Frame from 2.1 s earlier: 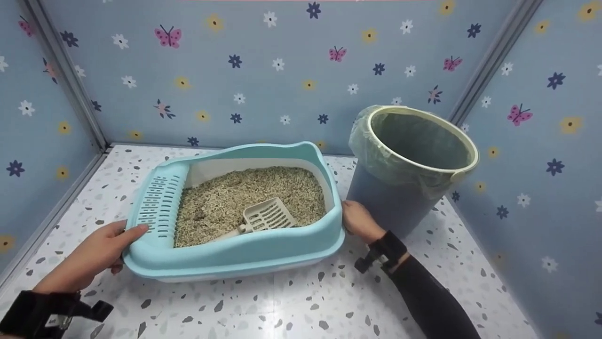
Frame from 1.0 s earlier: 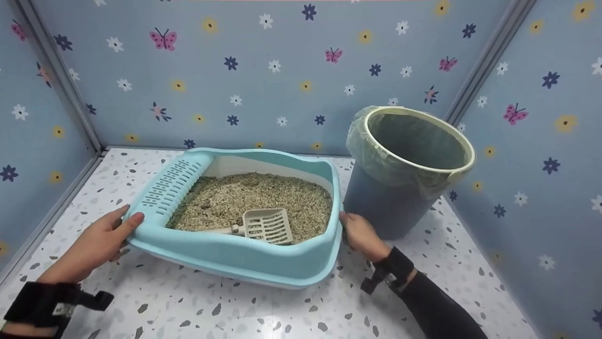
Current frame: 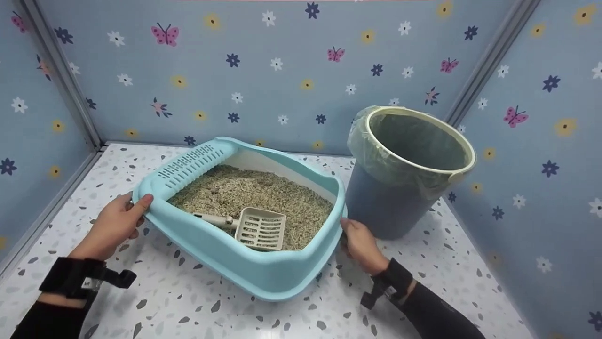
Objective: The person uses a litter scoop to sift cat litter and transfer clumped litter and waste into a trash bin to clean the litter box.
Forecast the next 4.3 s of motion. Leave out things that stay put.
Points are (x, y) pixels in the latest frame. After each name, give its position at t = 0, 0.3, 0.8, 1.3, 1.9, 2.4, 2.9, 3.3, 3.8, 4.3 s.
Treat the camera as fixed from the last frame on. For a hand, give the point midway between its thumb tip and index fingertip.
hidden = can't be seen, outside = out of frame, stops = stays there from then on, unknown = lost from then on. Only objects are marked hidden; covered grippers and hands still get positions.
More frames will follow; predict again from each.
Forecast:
left hand: (146, 198) (153, 200) (157, 196) (169, 203) (172, 192) (169, 199) (177, 200) (179, 199) (181, 192) (182, 191)
right hand: (336, 220) (337, 213) (336, 213) (333, 210) (330, 225) (318, 212) (320, 222) (320, 233) stops

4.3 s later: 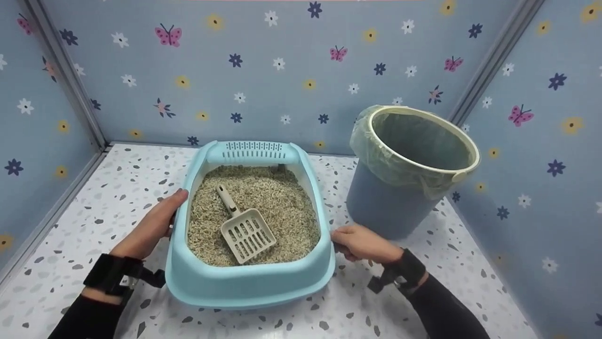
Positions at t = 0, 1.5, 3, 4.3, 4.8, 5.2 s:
beige slotted litter scoop: (245, 230) (252, 238) (246, 160) (226, 177) (226, 171) (239, 173)
right hand: (324, 234) (234, 219) (270, 158) (247, 176) (242, 171) (261, 180)

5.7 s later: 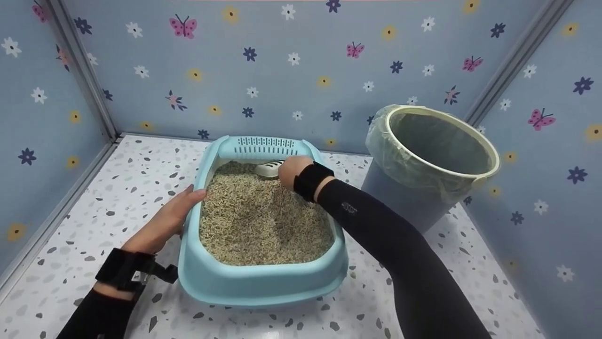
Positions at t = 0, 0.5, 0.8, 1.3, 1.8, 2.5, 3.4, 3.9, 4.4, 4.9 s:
beige slotted litter scoop: (270, 169) (276, 166) (280, 168) (293, 171) (288, 169) (287, 169) (305, 191) (317, 195) (318, 199) (306, 210)
right hand: (285, 176) (291, 176) (291, 177) (304, 163) (293, 164) (295, 175) (299, 171) (303, 161) (309, 166) (307, 179)

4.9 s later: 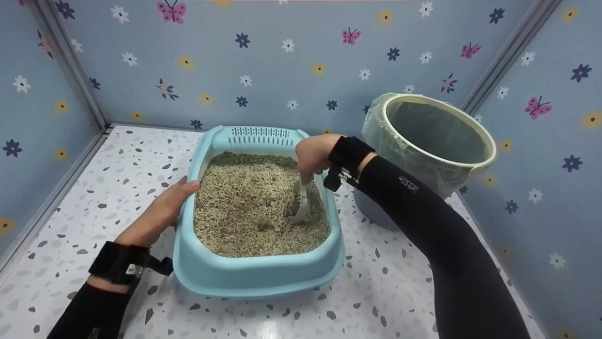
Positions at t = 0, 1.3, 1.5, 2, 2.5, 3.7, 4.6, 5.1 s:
beige slotted litter scoop: (302, 201) (286, 203) (284, 203) (259, 213) (242, 217) (235, 184) (254, 152) (258, 143)
gray litter clumps: hidden hidden hidden hidden hidden (243, 185) (259, 156) (262, 146)
right hand: (303, 169) (298, 183) (297, 182) (276, 198) (258, 211) (263, 188) (281, 163) (282, 155)

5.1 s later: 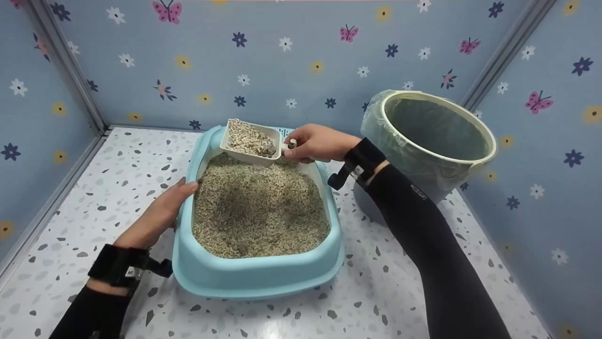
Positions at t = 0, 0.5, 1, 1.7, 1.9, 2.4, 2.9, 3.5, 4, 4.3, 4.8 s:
beige slotted litter scoop: (256, 143) (273, 160) (285, 173) (290, 177) (291, 178) (283, 185) (280, 180) (292, 182) (288, 190) (294, 189) (292, 197)
gray litter clumps: (260, 146) (278, 163) (288, 177) (291, 180) (293, 181) (286, 188) (283, 183) (292, 186) (290, 194) (296, 193) (293, 200)
right hand: (281, 155) (295, 166) (306, 179) (313, 180) (314, 180) (310, 184) (309, 180) (312, 183) (313, 190) stops

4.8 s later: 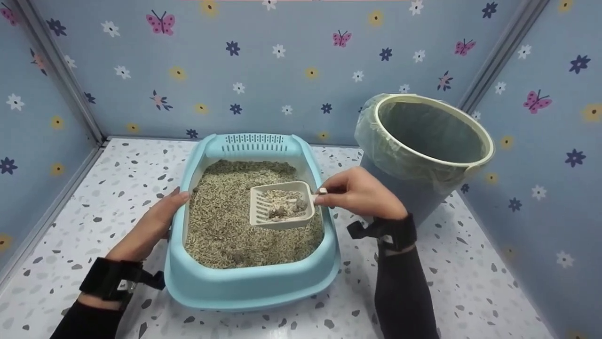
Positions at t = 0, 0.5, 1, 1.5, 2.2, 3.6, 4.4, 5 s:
beige slotted litter scoop: (285, 204) (273, 208) (278, 204) (293, 204) (273, 203) (286, 208) (282, 197) (369, 121)
gray litter clumps: (286, 208) (273, 211) (276, 207) (288, 203) (269, 202) (281, 206) (277, 196) (365, 120)
right hand: (308, 201) (303, 203) (306, 203) (312, 202) (304, 202) (311, 203) (310, 196) (392, 137)

